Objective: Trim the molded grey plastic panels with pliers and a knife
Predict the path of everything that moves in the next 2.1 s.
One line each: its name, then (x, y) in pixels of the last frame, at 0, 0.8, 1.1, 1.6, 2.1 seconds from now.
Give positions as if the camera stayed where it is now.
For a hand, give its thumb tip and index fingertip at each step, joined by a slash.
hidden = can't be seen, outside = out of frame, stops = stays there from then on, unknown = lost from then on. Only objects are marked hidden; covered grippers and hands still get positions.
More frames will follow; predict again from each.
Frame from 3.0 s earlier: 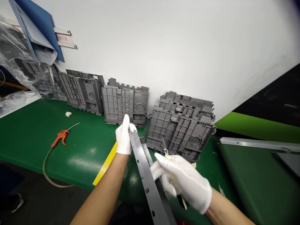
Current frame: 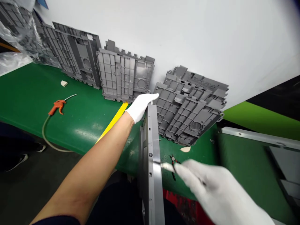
grey molded plastic panel: hidden (151, 161) (151, 160) (151, 161) (151, 154)
slim trimming knife: (172, 169) (155, 109) stops
right hand: (176, 171)/(188, 188) (152, 107)/(164, 113) (153, 108)/(165, 114) (153, 111)/(165, 116) (155, 109)/(166, 116)

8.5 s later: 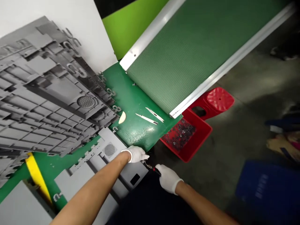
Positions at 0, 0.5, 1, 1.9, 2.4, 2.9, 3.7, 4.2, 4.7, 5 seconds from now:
grey molded plastic panel: (101, 175) (107, 170) (107, 169) (108, 173) (109, 177) (100, 186) (109, 166) (101, 179) (106, 183) (107, 184)
black and red cutting pliers: (154, 169) (152, 169) (153, 169) (151, 167) (153, 166) (154, 165) (155, 157) (152, 153) (129, 144) (128, 142)
left hand: (150, 157)/(141, 161) (151, 155)/(142, 159) (151, 155)/(142, 158) (150, 157)/(145, 159) (145, 172)/(141, 173) (145, 163)/(140, 167) (112, 129)/(108, 127) (99, 141)/(99, 145) (124, 130)/(124, 131) (128, 131)/(124, 134)
right hand: (162, 177)/(157, 173) (158, 177)/(154, 172) (155, 172)/(156, 171) (155, 170)/(156, 170) (148, 176)/(147, 177) (153, 177)/(152, 175) (155, 161)/(156, 163) (152, 156)/(153, 160) (127, 145)/(134, 150) (125, 142)/(132, 147)

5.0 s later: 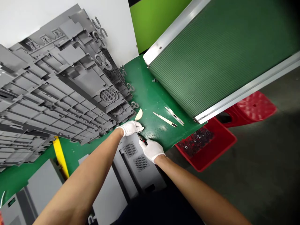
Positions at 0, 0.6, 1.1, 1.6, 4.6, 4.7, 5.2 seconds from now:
grey molded plastic panel: (121, 180) (122, 180) (122, 181) (122, 181) (123, 178) (123, 175) (125, 167)
black and red cutting pliers: (143, 140) (143, 139) (142, 138) (143, 137) (174, 163) (171, 164) (168, 160)
left hand: (145, 129)/(140, 132) (145, 129)/(141, 131) (145, 129)/(141, 131) (145, 128)/(140, 131) (129, 150)/(127, 147) (157, 151)/(156, 147) (168, 151)/(161, 154)
right hand: (141, 140)/(146, 146) (141, 140)/(146, 146) (140, 139)/(146, 144) (141, 138)/(148, 143) (174, 165)/(178, 174) (173, 166)/(177, 174) (168, 163)/(172, 169)

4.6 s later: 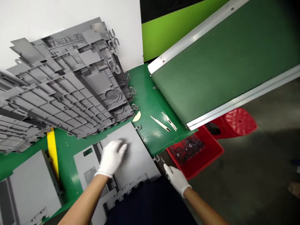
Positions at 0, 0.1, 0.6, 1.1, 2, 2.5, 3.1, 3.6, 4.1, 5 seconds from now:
grey molded plastic panel: (116, 172) (117, 169) (119, 163) (118, 162) (118, 161) (118, 161) (120, 161) (119, 164) (119, 171) (122, 165)
black and red cutting pliers: (165, 164) (162, 165) (162, 161) (162, 157) (161, 157) (161, 157) (165, 159) (169, 161) (158, 151) (144, 136)
left hand: (125, 147)/(123, 144) (151, 150)/(150, 147) (161, 153)/(154, 155) (161, 150)/(155, 153) (160, 151)/(155, 152) (161, 151)/(156, 152) (169, 146)/(164, 150) (138, 123)/(135, 120) (144, 132)/(143, 129) (146, 128)/(143, 131)
right hand: (165, 166)/(167, 175) (164, 167)/(166, 175) (159, 164)/(162, 170) (160, 161)/(164, 167) (158, 160)/(163, 165) (157, 158)/(162, 164) (164, 160)/(166, 168) (168, 163)/(168, 174) (157, 151)/(159, 161) (142, 137)/(146, 145)

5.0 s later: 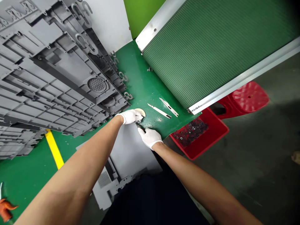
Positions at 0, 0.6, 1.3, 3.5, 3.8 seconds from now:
grey molded plastic panel: (121, 159) (121, 159) (120, 160) outside outside
slim trimming knife: (159, 111) (159, 111) (159, 111) (115, 122) outside
black and red cutting pliers: (141, 128) (141, 127) (139, 126) (140, 139) (140, 139)
left hand: (142, 118)/(140, 122) (142, 119)/(140, 122) (143, 119)/(139, 123) outside outside
right hand: (140, 128)/(145, 135) (139, 128)/(144, 135) (137, 126)/(143, 133) (103, 126)/(115, 135) unknown

